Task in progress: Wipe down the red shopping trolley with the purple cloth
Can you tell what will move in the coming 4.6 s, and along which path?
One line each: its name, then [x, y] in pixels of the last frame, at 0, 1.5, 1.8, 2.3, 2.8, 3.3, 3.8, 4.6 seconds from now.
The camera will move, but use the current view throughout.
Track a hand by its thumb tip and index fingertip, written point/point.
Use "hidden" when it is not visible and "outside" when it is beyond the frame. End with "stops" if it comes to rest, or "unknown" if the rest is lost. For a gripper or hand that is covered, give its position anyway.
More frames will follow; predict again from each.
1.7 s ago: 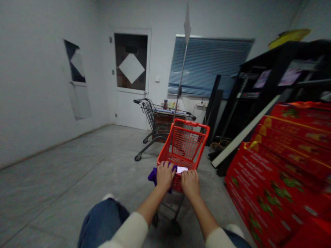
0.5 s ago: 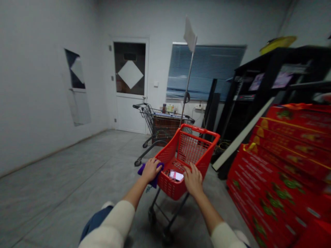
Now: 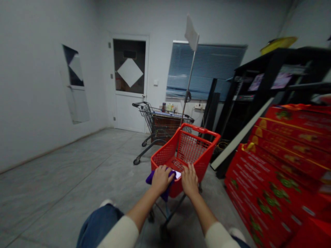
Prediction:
red shopping trolley: [183, 161] [183, 160] [184, 161] [184, 161] [186, 162] [186, 164] [189, 165] [192, 168]
purple cloth: [159, 182] [158, 180] [152, 175] [155, 179] [150, 175] [152, 181] [149, 177] [148, 174]
left hand: [173, 174]/[172, 171] [170, 171]/[169, 169] [164, 166]/[163, 164] [168, 170]/[167, 167] [162, 166]/[161, 164] [164, 169]/[164, 167] [162, 166]/[161, 166] [160, 163]/[158, 162]
right hand: [184, 172]/[184, 166] [183, 172]/[183, 166] [180, 170]/[180, 166] [182, 172]/[181, 168] [181, 166]/[183, 163] [178, 166]/[179, 165] [179, 165]/[178, 165] [184, 164]/[184, 166]

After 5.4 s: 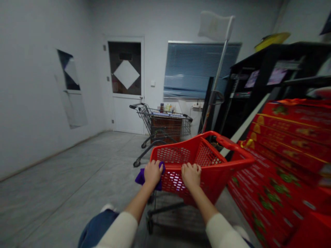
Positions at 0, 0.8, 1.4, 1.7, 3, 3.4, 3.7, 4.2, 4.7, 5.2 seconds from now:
red shopping trolley: [193, 169] [191, 169] [189, 170] [189, 170] [188, 170] [188, 171] [187, 171] [185, 171] stops
purple cloth: [149, 176] [152, 174] [153, 174] [170, 175] [165, 174] [163, 170] [169, 173] [164, 170] [172, 172] [172, 171]
left hand: [162, 164]/[159, 164] [166, 164]/[163, 163] [167, 162]/[163, 162] [184, 165]/[180, 163] [177, 164]/[174, 162] [174, 161]/[172, 160] [182, 162]/[178, 161] [174, 160]/[172, 158] [185, 161]/[182, 160] [185, 160]/[182, 159]
right hand: [184, 166]/[183, 168] [180, 166]/[179, 168] [195, 165]/[195, 168] [194, 165]/[194, 167] [188, 166]/[188, 169] [205, 165]/[204, 165] [204, 165]/[204, 168] [200, 166]/[198, 168] [201, 166]/[198, 163] [210, 164]/[209, 165]

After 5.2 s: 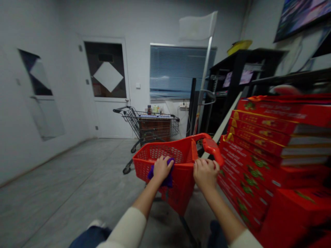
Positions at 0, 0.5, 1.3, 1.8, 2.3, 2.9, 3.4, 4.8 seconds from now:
red shopping trolley: [173, 170] [172, 169] [172, 170] [173, 170] [173, 170] [172, 169] [174, 167] [178, 165]
purple cloth: [161, 173] [160, 170] [168, 173] [164, 172] [168, 173] [171, 175] [164, 173] [153, 172]
left hand: [173, 160]/[171, 159] [168, 158]/[167, 156] [177, 159]/[176, 158] [173, 159]/[172, 158] [177, 159]/[177, 159] [184, 161]/[184, 160] [173, 157]/[174, 157] [174, 160]/[171, 158]
right hand: [195, 161]/[195, 162] [189, 162]/[189, 162] [188, 162]/[188, 163] [204, 163]/[202, 159] [203, 166]/[199, 158] [196, 167]/[193, 157] [193, 165]/[191, 155] [185, 163]/[185, 153]

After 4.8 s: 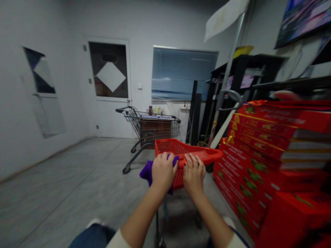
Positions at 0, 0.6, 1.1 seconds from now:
purple cloth: [155, 172] [150, 169] [144, 167]
left hand: [176, 161]/[173, 159] [172, 158]/[169, 157] [163, 153]/[160, 153]
right hand: [187, 165]/[186, 155] [180, 163]/[178, 154] [179, 159]/[176, 152]

